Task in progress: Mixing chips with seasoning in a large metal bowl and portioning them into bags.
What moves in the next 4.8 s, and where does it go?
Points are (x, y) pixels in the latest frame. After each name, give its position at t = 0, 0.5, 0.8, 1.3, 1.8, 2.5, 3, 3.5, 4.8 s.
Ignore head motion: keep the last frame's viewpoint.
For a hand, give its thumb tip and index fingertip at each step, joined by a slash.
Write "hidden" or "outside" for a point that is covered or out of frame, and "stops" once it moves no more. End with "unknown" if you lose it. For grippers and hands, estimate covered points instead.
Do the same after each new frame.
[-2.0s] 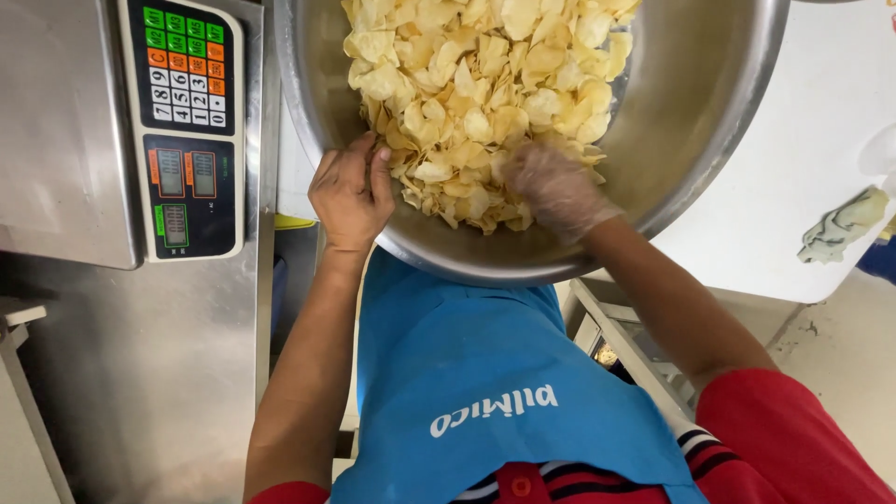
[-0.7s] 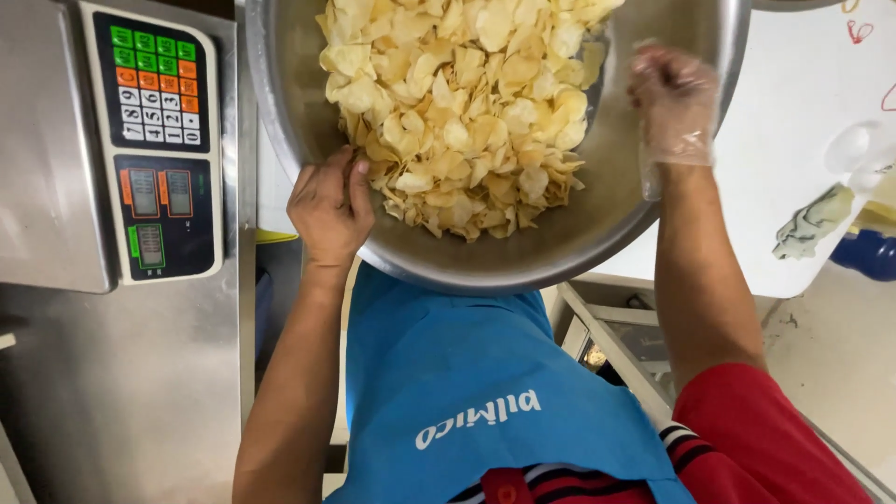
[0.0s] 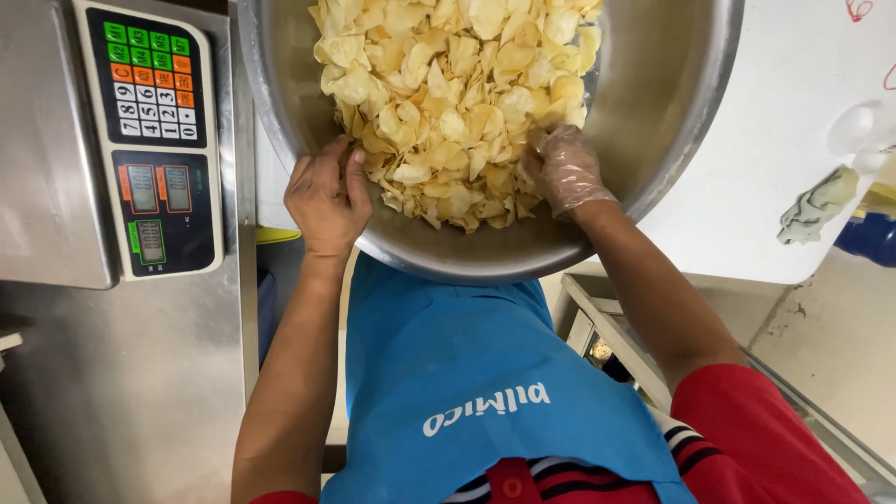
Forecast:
large metal bowl: (490, 101) (484, 107) (475, 117) (492, 129) (511, 150) (511, 140) (503, 129) (500, 136) (512, 129)
pile of yellow chips: (455, 101) (453, 99) (449, 104) (464, 111) (464, 111) (480, 96) (477, 109) stops
left hand: (358, 150)/(348, 141) (358, 154)/(351, 143) (357, 159)/(352, 149) (371, 169)/(358, 154) (406, 221)/(398, 202) (395, 215)/(393, 206) (393, 209)/(392, 202) (394, 210)/(391, 204) (399, 207)/(394, 211)
right hand: (523, 161)/(536, 151) (516, 160)/(527, 158) (506, 163)/(526, 159) (584, 161)/(585, 157) (691, 66)/(700, 79) (576, 122)/(587, 87) (616, 145)/(608, 121) (516, 164)/(522, 152) (514, 151)/(508, 151)

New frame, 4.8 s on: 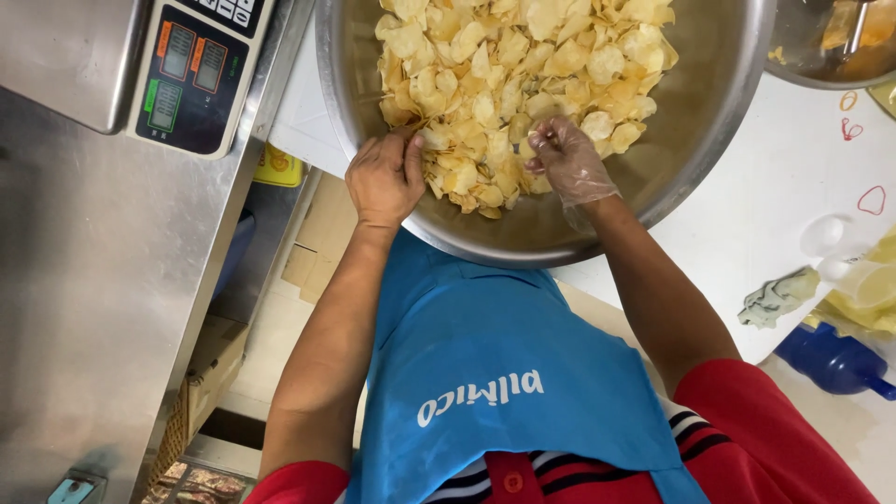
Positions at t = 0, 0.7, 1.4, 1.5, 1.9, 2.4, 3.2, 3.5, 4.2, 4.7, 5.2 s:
large metal bowl: (543, 95) (550, 88) (550, 88) (551, 89) (539, 94) (538, 97) (543, 91) (539, 98) (536, 100) (541, 91) (545, 71)
pile of yellow chips: (515, 84) (523, 74) (524, 76) (521, 84) (521, 84) (518, 90) (523, 79) (519, 89) (517, 90) (519, 79) (520, 61)
left hand: (418, 136)/(411, 142) (484, 168)/(458, 108) (485, 161)/(459, 105) (481, 159)/(452, 103) (493, 153)/(462, 96) (404, 132)/(386, 98) (410, 129)/(400, 123) (405, 130)/(399, 126) (400, 131)/(395, 129) (402, 128)/(397, 136) (403, 131)/(395, 141)
right hand: (534, 131)/(528, 132) (499, 151)/(501, 143) (546, 126)/(548, 128) (647, 72)/(651, 82) (717, 58)/(715, 65) (535, 183)/(541, 194) (541, 188)/(547, 147) (582, 158)/(591, 146) (526, 141)/(529, 112) (496, 146)/(491, 137) (441, 166)/(431, 154)

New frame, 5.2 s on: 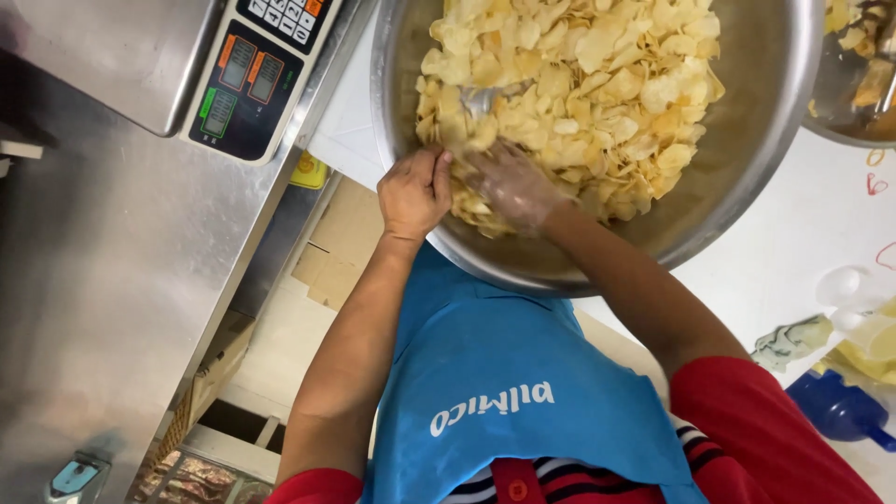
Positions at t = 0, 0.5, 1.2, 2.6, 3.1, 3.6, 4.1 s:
pile of yellow chips: (571, 101) (569, 100) (570, 89) (568, 91) (566, 82) (557, 93) (547, 90)
right hand: (478, 189)/(469, 177) (574, 91)/(560, 73) (561, 78)/(562, 58) (533, 49)/outside (560, 85)/(572, 35) (589, 63)/(606, 30) (622, 88)/(608, 106)

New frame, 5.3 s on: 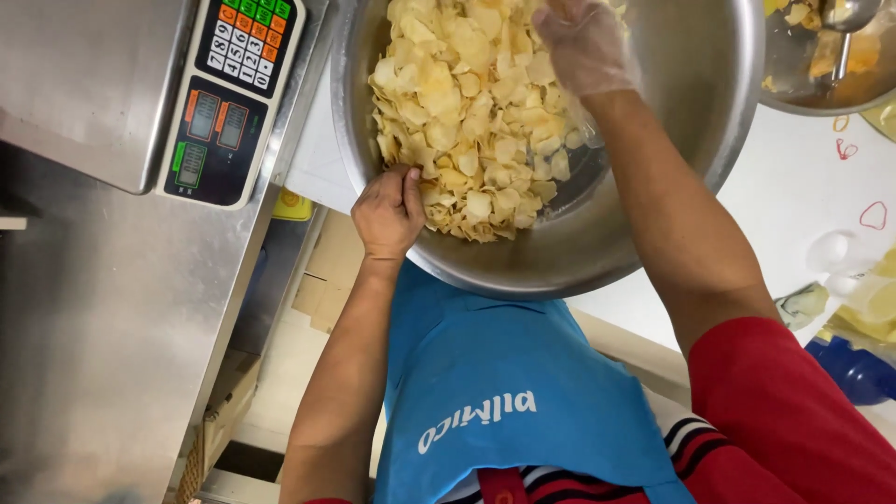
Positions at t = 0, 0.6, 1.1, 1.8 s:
pile of yellow chips: (483, 109) (508, 98) (541, 113) (519, 113)
left hand: (412, 173)/(411, 171) (416, 174)/(412, 175) (401, 202)/(391, 186) (359, 344)/(373, 325)
right hand: (529, 16)/(524, 11) (540, 167)/(541, 138) (547, 246)/(553, 210) (521, 137)/(523, 137)

